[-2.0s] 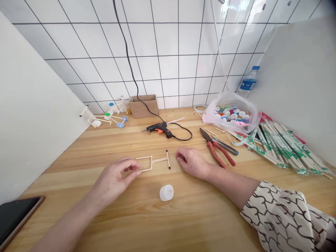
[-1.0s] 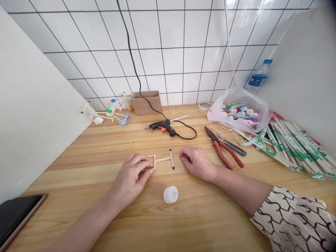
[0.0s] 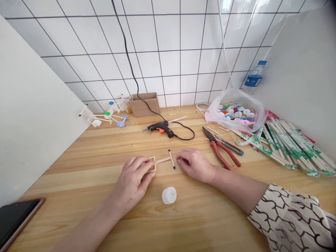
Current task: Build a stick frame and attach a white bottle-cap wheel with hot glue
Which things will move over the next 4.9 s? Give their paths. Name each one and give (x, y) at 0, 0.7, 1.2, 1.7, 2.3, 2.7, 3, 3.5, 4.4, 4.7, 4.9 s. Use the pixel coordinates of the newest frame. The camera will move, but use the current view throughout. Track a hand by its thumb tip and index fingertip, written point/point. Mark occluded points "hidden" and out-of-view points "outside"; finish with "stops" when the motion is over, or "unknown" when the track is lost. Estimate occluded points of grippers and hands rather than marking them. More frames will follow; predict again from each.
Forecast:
left hand: (153, 171)/(156, 166) (162, 173)/(165, 162) (162, 173)/(165, 162) unknown
right hand: (181, 159)/(178, 162) (177, 165)/(173, 167) (177, 163)/(172, 165) (177, 162)/(171, 163) (178, 161)/(170, 161) (177, 161)/(170, 161) (177, 161)/(171, 161) (179, 159)/(176, 164) (183, 171)/(178, 175) (182, 173)/(179, 177) (184, 169)/(181, 174)

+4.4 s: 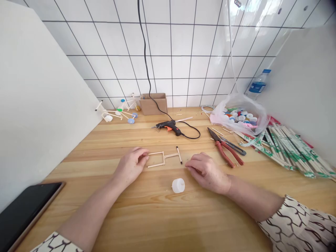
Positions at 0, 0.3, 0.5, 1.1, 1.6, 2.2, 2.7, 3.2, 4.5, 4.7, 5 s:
white bottle-cap wheel: (178, 185) (178, 185) (178, 185) (179, 187) (148, 156) (142, 159) (145, 159) (148, 159) stops
left hand: (148, 155)/(150, 154) (150, 154)/(151, 154) (150, 154)/(151, 154) (180, 191)/(185, 182) (153, 158)/(153, 156) (146, 160)/(136, 165) (149, 159)/(147, 159) stops

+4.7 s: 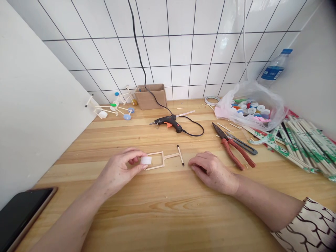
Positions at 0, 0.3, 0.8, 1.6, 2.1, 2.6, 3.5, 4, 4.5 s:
white bottle-cap wheel: (146, 160) (146, 160) (166, 172) (171, 173) (192, 153) (207, 144) (201, 152) (200, 152) (199, 155)
left hand: (147, 164)/(147, 159) (148, 163)/(147, 160) (160, 172)/(166, 175) (166, 202)/(166, 204) (163, 186)/(162, 195) (161, 179)/(164, 185) (142, 157)/(144, 158) (137, 153)/(141, 152) (138, 154)/(140, 154)
right hand: (194, 166)/(189, 169) (194, 166)/(190, 170) (193, 167)/(189, 171) (174, 184)/(166, 179) (196, 159)/(188, 155) (208, 145)/(205, 143) (200, 153)/(198, 150) (199, 154)/(198, 152) (198, 157)/(195, 153)

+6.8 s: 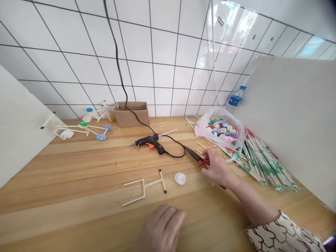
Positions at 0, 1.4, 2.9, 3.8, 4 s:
pair of short wooden sticks: hidden hidden (181, 210) (176, 206) (174, 205)
left hand: (178, 221)/(188, 217) (175, 218)/(186, 215) (177, 215)/(180, 211) (172, 207)/(176, 213) (172, 206)/(174, 208)
right hand: (203, 164)/(203, 155) (205, 155)/(204, 158) (182, 215)/(176, 218) (177, 209)/(177, 217) (175, 210)/(176, 217)

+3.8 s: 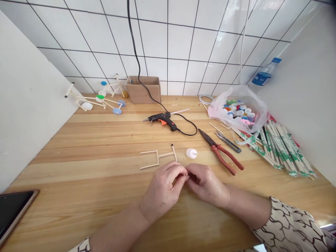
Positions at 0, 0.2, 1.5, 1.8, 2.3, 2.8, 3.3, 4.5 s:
pair of short wooden sticks: (187, 175) (186, 174) (192, 166) (190, 167) (189, 168) (187, 172) (188, 174) (190, 171)
left hand: (184, 174)/(188, 180) (184, 174)/(185, 176) (187, 174)/(182, 186) (186, 174)/(184, 185) (188, 175)/(185, 184) (189, 171)/(189, 180) (191, 173)/(190, 182) (189, 175)/(187, 187)
right hand: (188, 177)/(188, 183) (186, 178)/(187, 183) (185, 171)/(189, 172) (189, 164)/(190, 167) (187, 168)/(190, 172) (189, 163)/(191, 167) (188, 166)/(190, 169) (187, 171)/(190, 175)

